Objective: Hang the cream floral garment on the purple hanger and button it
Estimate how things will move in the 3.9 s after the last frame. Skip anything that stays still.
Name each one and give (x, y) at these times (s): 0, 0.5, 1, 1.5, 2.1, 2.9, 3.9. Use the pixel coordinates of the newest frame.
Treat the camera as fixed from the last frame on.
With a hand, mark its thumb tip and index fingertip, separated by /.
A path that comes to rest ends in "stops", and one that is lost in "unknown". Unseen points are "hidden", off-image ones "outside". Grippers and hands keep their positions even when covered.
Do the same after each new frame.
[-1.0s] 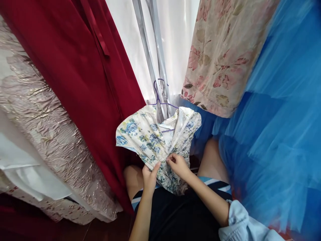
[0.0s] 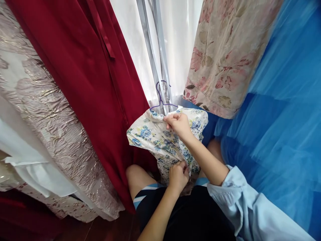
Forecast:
cream garment with blue floral print: (167, 144) (168, 150) (164, 147) (164, 142) (171, 168) (174, 152) (175, 146)
left hand: (186, 169)/(188, 171) (159, 129)/(160, 123) (142, 104)/(144, 107) unknown
right hand: (164, 118)/(167, 127) (166, 116)/(165, 119) (162, 130)/(163, 133) (171, 154)/(173, 157) (168, 157)/(165, 156) (183, 111)/(181, 115) unknown

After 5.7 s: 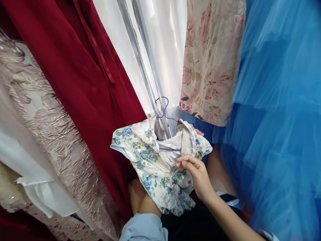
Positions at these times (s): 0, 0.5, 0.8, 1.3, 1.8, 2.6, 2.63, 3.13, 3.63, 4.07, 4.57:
cream garment with blue floral print: (160, 166) (160, 167) (164, 162) (172, 154) (173, 151) (171, 154) (171, 154) (171, 158) (170, 152) (179, 159) (194, 145)
right hand: (182, 161)/(178, 162) (184, 165)/(180, 168) (176, 176)/(173, 177) (175, 168)/(177, 171) (176, 169)/(179, 176) (168, 125)/(169, 131) (168, 126)/(169, 131) (170, 129)/(172, 133) (173, 151)/(175, 154) (185, 163)/(186, 166) unknown

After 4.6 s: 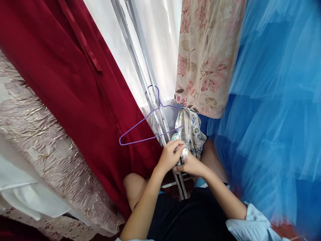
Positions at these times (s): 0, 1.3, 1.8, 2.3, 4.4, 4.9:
cream garment with blue floral print: (190, 137) (193, 145) (174, 150) (173, 148) (150, 166) (157, 156)
purple wire hanger: (159, 118) (162, 117) (162, 116) (162, 115) hidden (152, 118)
left hand: (183, 146)/(185, 147) (182, 162)/(183, 166) (134, 151)/(136, 152) (137, 118)/(137, 110) unknown

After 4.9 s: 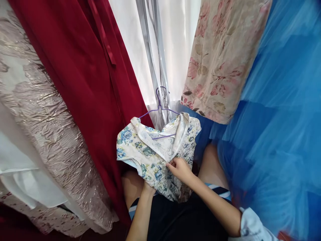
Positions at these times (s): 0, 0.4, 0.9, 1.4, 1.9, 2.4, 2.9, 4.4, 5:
cream garment with blue floral print: (160, 155) (162, 155) (162, 151) (166, 150) (167, 147) (167, 152) (166, 157) (166, 153) (161, 146)
right hand: (168, 164)/(171, 169) (173, 168)/(175, 174) (176, 176)/(178, 173) (175, 172)/(181, 177) (175, 174)/(180, 179) (168, 145)/(169, 143) (164, 139)/(167, 138) (163, 120)/(165, 125) (167, 162)/(170, 165)

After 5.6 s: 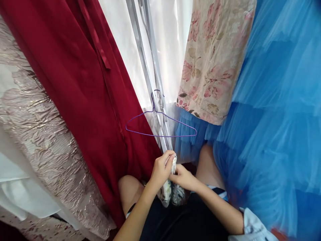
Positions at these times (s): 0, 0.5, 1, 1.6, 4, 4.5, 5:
cream garment with blue floral print: (173, 187) (193, 173) (172, 153) (166, 146) hidden (163, 155) (165, 152)
purple wire hanger: (157, 122) (157, 122) (156, 118) (156, 116) hidden (164, 121) (164, 121)
left hand: (172, 156)/(174, 156) (173, 174)/(173, 177) (132, 161)/(135, 160) (127, 118)/(128, 111) unknown
right hand: (167, 179)/(165, 176) (195, 143)/(199, 148) (173, 119)/(176, 124) (177, 121)/(179, 125) (169, 211)/(163, 214) (171, 169)/(171, 171) (172, 166)/(173, 168)

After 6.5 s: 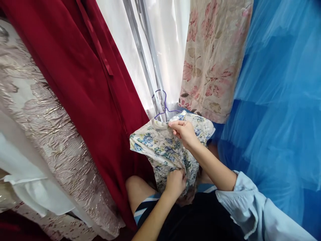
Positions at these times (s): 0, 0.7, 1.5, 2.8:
cream garment with blue floral print: (171, 151) (175, 153) (186, 154) (174, 163)
left hand: (185, 177)/(185, 175) (161, 118)/(161, 121) (164, 151)/(165, 153) (134, 165)/(135, 164)
right hand: (170, 124)/(172, 129) (170, 133)/(171, 137) (180, 179)/(178, 167) (193, 135)/(191, 136)

